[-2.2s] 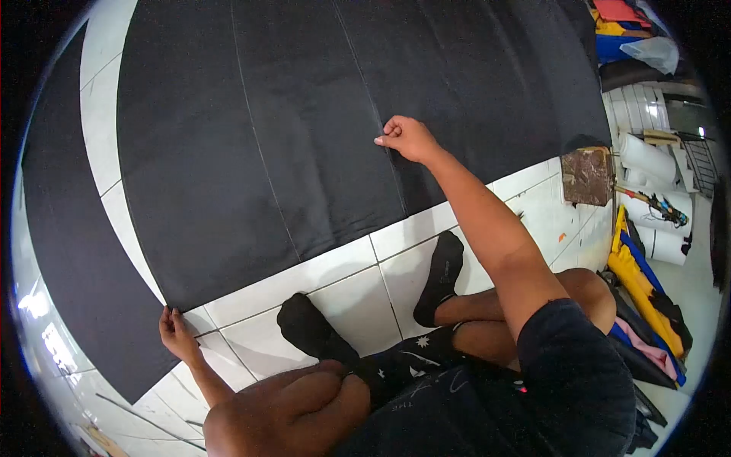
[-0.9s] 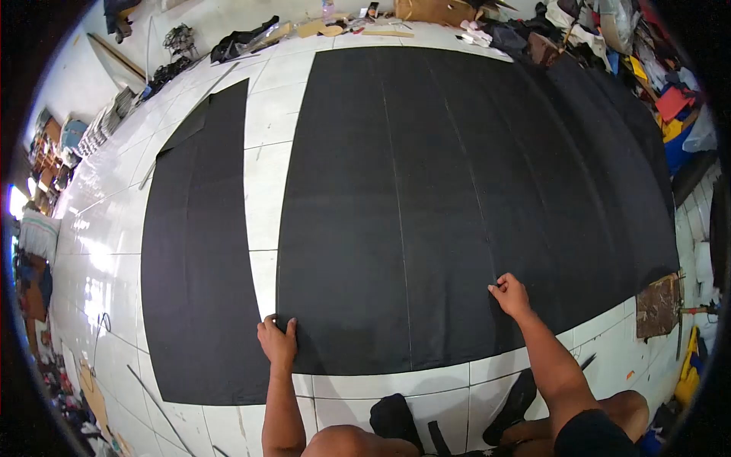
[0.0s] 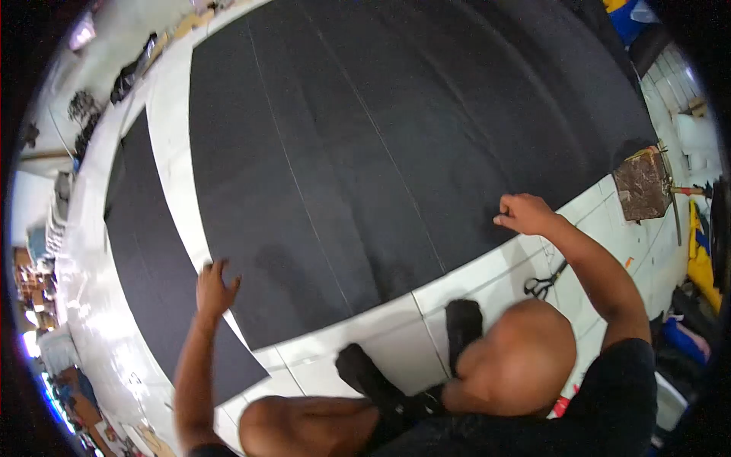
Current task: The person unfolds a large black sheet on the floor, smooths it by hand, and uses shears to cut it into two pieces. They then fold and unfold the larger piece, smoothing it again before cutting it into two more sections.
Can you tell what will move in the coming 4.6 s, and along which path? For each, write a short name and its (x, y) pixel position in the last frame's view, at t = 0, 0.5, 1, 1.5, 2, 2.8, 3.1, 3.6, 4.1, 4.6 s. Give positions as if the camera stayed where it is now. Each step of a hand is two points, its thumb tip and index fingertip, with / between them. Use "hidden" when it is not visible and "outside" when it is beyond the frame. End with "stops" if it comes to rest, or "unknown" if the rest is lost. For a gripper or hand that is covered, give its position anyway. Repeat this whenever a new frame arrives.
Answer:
black-handled shears: (549, 280) (551, 275) (532, 291) (477, 299) (473, 300) (463, 303) (462, 304) (460, 304) (458, 299) (457, 291)
left hand: (238, 280)/(226, 262) (437, 282)/(439, 266) (433, 278)/(439, 269) (437, 281)/(438, 273) (436, 279)/(436, 275) stops
right hand: (499, 221)/(508, 213) (526, 288)/(540, 288) (520, 310)/(519, 308) (494, 373)/(489, 367) (488, 372)/(484, 360) (462, 334)/(474, 339) (461, 336)/(473, 340) (460, 334)/(474, 340) (457, 330)/(471, 335) (457, 321)/(469, 328)

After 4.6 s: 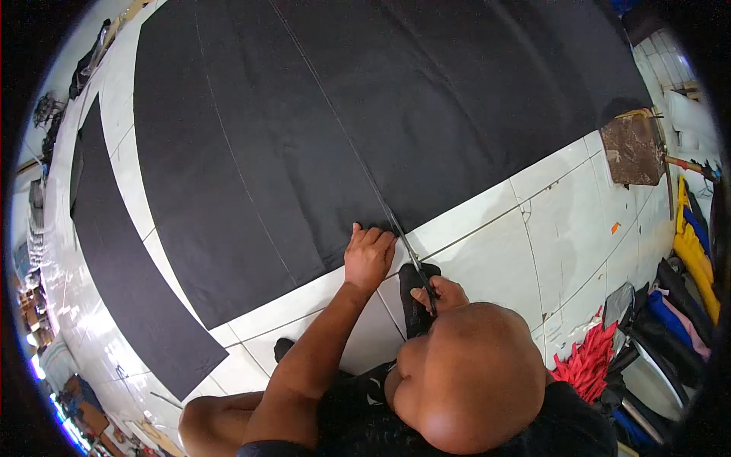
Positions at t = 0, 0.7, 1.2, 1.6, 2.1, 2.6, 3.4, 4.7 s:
black-handled shears: (412, 256) (407, 247) (403, 238) (401, 234) (398, 231) (387, 207) (365, 165) (331, 101)
left hand: (393, 241)/(391, 237) (393, 240)/(392, 236) (394, 250)/(394, 232) (395, 258)/(396, 235) (394, 259)/(395, 237) (398, 264)/(395, 234) (398, 259)/(398, 239) (399, 256)/(402, 230)
right hand: (413, 292)/(428, 299) (408, 279)/(423, 287) (404, 272)/(419, 280) (403, 274)/(419, 279) (396, 268)/(416, 274) (383, 241)/(405, 248) (359, 197)/(385, 205) (320, 124)/(354, 139)

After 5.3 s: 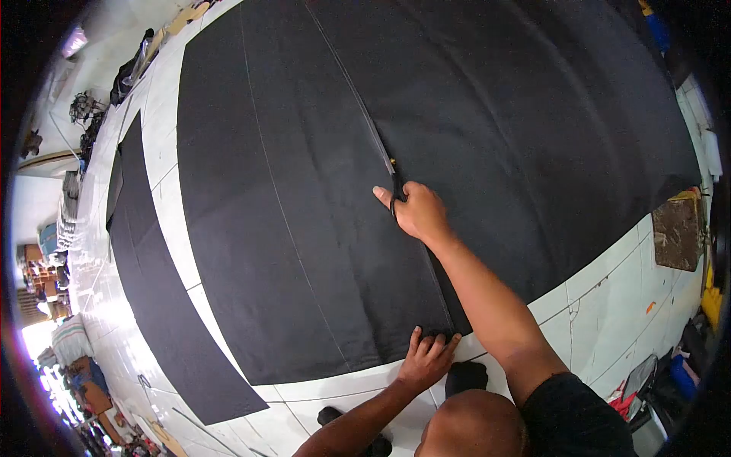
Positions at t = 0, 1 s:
black-handled shears: (391, 166) (362, 104)
right hand: (376, 191)/(408, 207) (349, 122)/(376, 133)

